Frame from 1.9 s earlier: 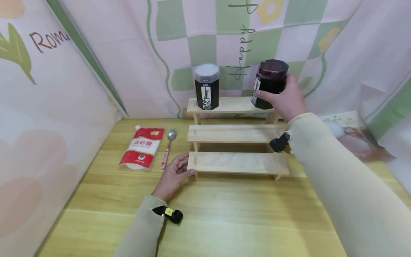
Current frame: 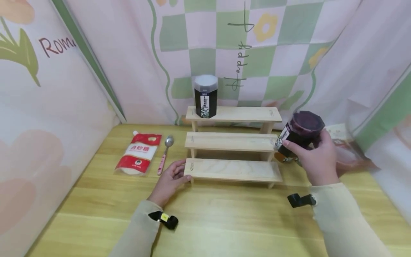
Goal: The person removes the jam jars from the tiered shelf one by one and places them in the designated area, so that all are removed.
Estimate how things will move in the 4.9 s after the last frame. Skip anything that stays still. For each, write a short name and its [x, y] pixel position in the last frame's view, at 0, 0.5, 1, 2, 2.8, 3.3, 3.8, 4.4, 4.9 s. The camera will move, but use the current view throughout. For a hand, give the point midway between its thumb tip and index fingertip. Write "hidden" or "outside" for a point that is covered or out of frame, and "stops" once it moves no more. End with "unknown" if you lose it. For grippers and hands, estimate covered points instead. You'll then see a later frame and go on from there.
dark purple jam jar: [300, 133] [314, 148] [313, 158] [301, 168] [302, 168] stops
right hand: [304, 132] [316, 145] [317, 155] [305, 166] [307, 165] [307, 165] [305, 166] [313, 161] [322, 155]

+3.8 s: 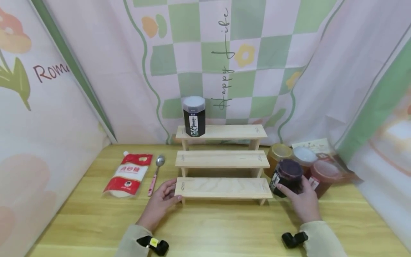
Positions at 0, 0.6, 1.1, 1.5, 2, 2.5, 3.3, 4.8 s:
right hand: [292, 178] [299, 173] [306, 166] [294, 158] [261, 146] [236, 139] [210, 122] [203, 122]

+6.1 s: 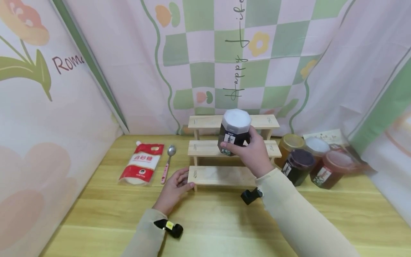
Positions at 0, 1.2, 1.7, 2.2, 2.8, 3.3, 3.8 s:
black jam jar with white lid: [234, 132] [274, 153] [285, 160] [298, 171] [309, 181] [315, 182] [320, 186]
right hand: [238, 132] [276, 152] [287, 160] [300, 170] [312, 180] [319, 181] [324, 184]

